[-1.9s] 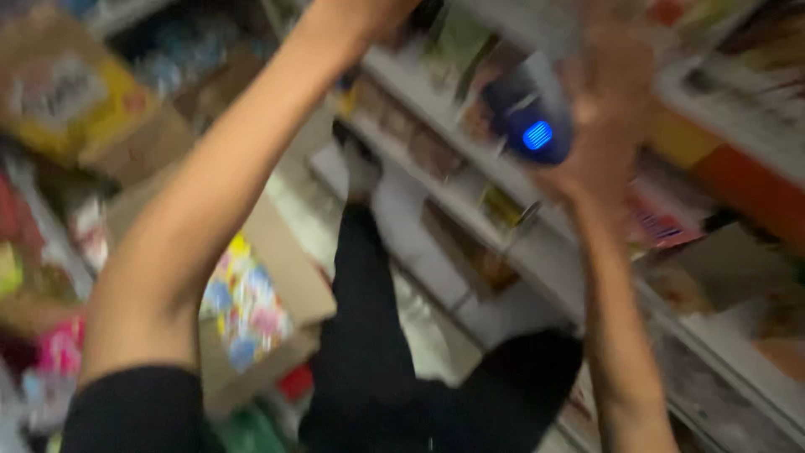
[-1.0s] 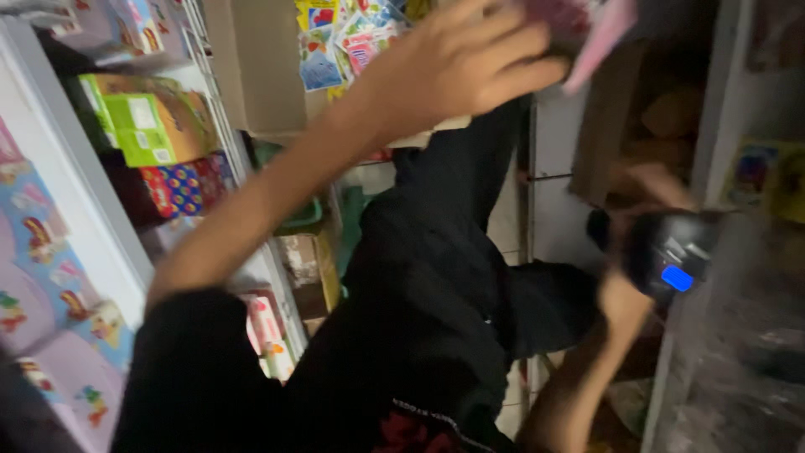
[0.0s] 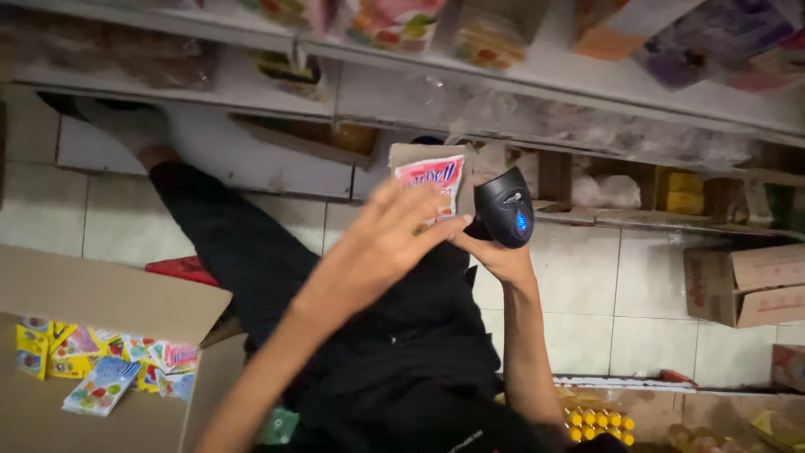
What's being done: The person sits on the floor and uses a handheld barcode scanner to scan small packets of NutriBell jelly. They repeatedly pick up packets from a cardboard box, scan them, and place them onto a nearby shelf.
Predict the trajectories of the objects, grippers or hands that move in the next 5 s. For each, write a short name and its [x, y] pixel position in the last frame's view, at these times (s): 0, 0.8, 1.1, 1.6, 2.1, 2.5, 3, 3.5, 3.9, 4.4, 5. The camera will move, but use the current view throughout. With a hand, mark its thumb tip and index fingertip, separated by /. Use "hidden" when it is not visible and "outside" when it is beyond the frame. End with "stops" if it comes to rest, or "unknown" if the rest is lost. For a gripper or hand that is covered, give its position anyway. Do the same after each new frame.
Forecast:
black handheld barcode scanner: [506, 209] [533, 174] [550, 172] [452, 46] [442, 55] [453, 52] [241, 39] outside outside outside outside
small pink Nutrijell display box with few packets: [428, 182] [474, 149] [495, 125] outside outside stops
pink Nutrijell display box full of packets: [396, 19] [396, 19] [358, 92] outside outside outside outside outside hidden hidden hidden
stack of red Nutrijell packets: [289, 10] outside [239, 59] outside hidden outside outside outside outside outside outside
left hand: [419, 237]/[444, 206] [399, 33]/[404, 13] [322, 136]/[323, 113] outside unknown
right hand: [445, 233]/[470, 198] [474, 203]/[499, 185] [480, 181]/[505, 168] [407, 63]/[436, 55] [414, 67]/[436, 47] [427, 67]/[442, 60] [251, 81]/outside outside unknown

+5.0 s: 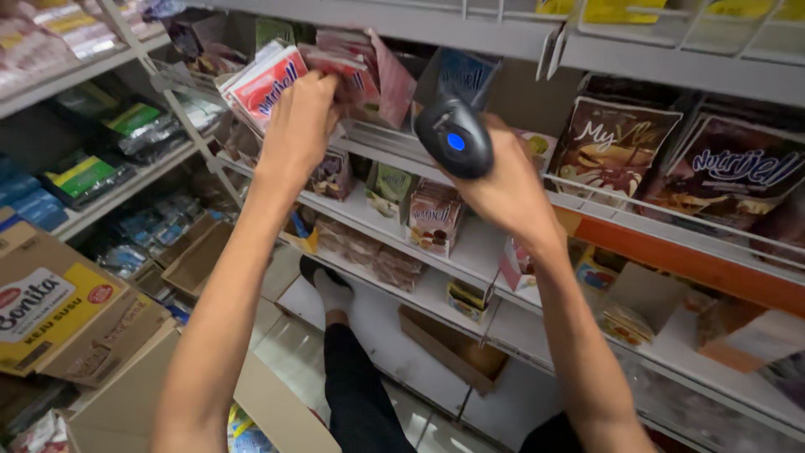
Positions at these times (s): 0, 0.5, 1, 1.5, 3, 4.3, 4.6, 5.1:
black handheld barcode scanner: [454, 136] [413, 130] [425, 149] [413, 163] [369, 251] [393, 262] [472, 301] [516, 313]
small pink Nutrijell display box with few packets: [518, 264] [518, 264] [518, 264] [518, 264] [518, 264] [518, 264] [511, 234] [543, 258]
stack of red Nutrijell packets: [267, 88] [267, 91] [276, 83] [272, 188] [331, 161] [331, 161] [331, 161] hidden
left hand: [337, 107]/[331, 89] [335, 110]/[330, 96] [338, 102]/[338, 81] [324, 197]/[319, 180] [346, 224]/[361, 200] [367, 235]/[341, 208] [402, 282]/[388, 259] [504, 320]/[497, 260]
right hand: [445, 164]/[452, 138] [443, 145]/[429, 117] [444, 165]/[428, 127] [450, 155]/[429, 128] [397, 265]/[387, 240] [416, 286]/[403, 238] [469, 318]/[485, 282] [529, 337]/[535, 283]

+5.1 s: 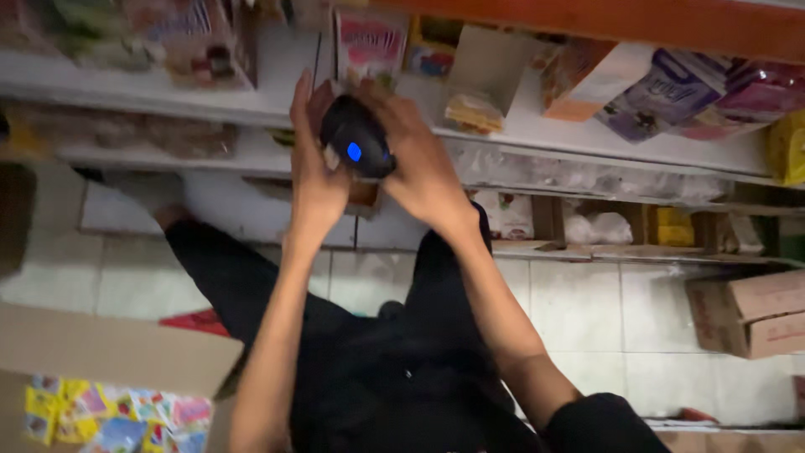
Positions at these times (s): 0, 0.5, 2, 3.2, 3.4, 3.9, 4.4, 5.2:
black handheld barcode scanner: [356, 138] [408, 264] [373, 379] [584, 386] [589, 384] [578, 384] [559, 367] [573, 360]
pink Nutrijell packet: hidden hidden [213, 365] [584, 342] [558, 331] [526, 313] [534, 309] [515, 338]
left hand: [351, 152]/[304, 76] [339, 335]/[320, 313] [248, 367]/[225, 354] [529, 364]/[533, 334] [535, 360]/[541, 322] [487, 312]/[501, 273] [490, 310]/[513, 277] [511, 333]/[501, 287]
right hand: [382, 160]/[363, 91] [382, 286]/[393, 284] [395, 401]/[363, 357] [574, 416]/[582, 375] [585, 418]/[590, 385] [587, 418]/[582, 378] [565, 398]/[564, 371] [556, 380]/[567, 354]

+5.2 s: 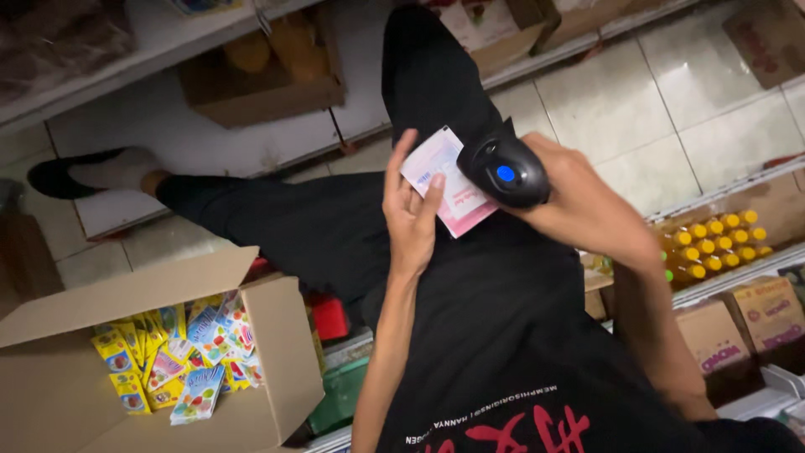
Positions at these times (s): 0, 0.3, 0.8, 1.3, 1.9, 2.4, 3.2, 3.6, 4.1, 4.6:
black handheld barcode scanner: [504, 170] [471, 184] [440, 134] outside outside outside [279, 343] [329, 241] [237, 195] [315, 93]
pink Nutrijell packet: [448, 181] [436, 203] [391, 175] [308, 10] outside hidden hidden hidden hidden hidden
pink Nutrijell packet: hidden hidden hidden hidden hidden hidden [217, 370] [199, 379] [195, 306] [268, 175]
left hand: [439, 178]/[412, 136] [421, 174]/[378, 148] [377, 178]/[350, 170] [294, 70]/[291, 29] outside outside [221, 355]/[214, 387] [213, 376]/[215, 375] [200, 343]/[163, 320] [265, 192]/[221, 162]
right hand: [494, 199]/[498, 168] [472, 212]/[465, 183] [430, 179]/[428, 146] [371, 31]/[366, 17] outside outside [298, 365]/[288, 355] [342, 277]/[337, 275] [243, 233]/[236, 230] [300, 156]/[302, 129]

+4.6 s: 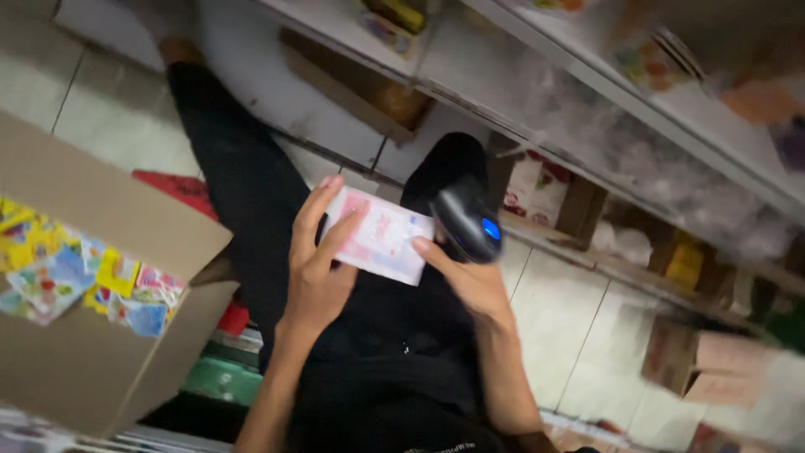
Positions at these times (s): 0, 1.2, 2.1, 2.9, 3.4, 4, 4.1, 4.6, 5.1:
black handheld barcode scanner: [468, 221] [478, 245] [433, 290] [474, 273] [428, 284] [571, 284] [571, 289] [560, 289] [367, 326]
pink Nutrijell packet: [379, 235] [434, 261] [375, 246] [422, 265] [441, 198] outside outside outside hidden
left hand: [362, 242]/[366, 206] [433, 259]/[405, 204] [383, 255]/[381, 227] [429, 281]/[432, 237] [444, 199]/[448, 182] outside outside outside [105, 263]/[63, 258]
right hand: [412, 244]/[431, 225] [439, 262]/[447, 238] [458, 301]/[441, 260] [462, 296]/[469, 264] [451, 272]/[443, 240] [555, 282]/[574, 253] [556, 286]/[572, 257] [528, 272]/[543, 242] [340, 359]/[320, 320]

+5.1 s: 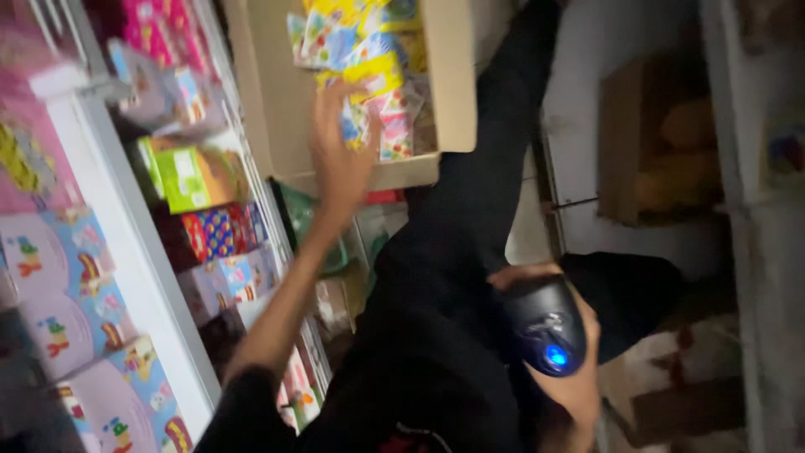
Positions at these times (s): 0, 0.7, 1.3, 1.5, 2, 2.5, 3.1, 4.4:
black handheld barcode scanner: [545, 326] [439, 291] [589, 291] [629, 308] [639, 335] [657, 327] [624, 297] [638, 333]
pink Nutrijell packet: [392, 126] [403, 136] [507, 215] [556, 251] [620, 305] [605, 294] [587, 262] [580, 321]
left hand: [382, 120]/[371, 98] [404, 130]/[403, 118] [488, 187]/[481, 198] [546, 213]/[532, 226] [581, 244]/[591, 206] [579, 258]/[587, 214] [596, 287]/[605, 224] [566, 345]/[622, 276]
right hand: [503, 328]/[508, 287] [439, 291]/[432, 261] [565, 297]/[586, 258] [583, 292]/[610, 274] [607, 325]/[653, 315] [614, 313]/[649, 301] [602, 307]/[640, 282] [594, 346]/[653, 307]

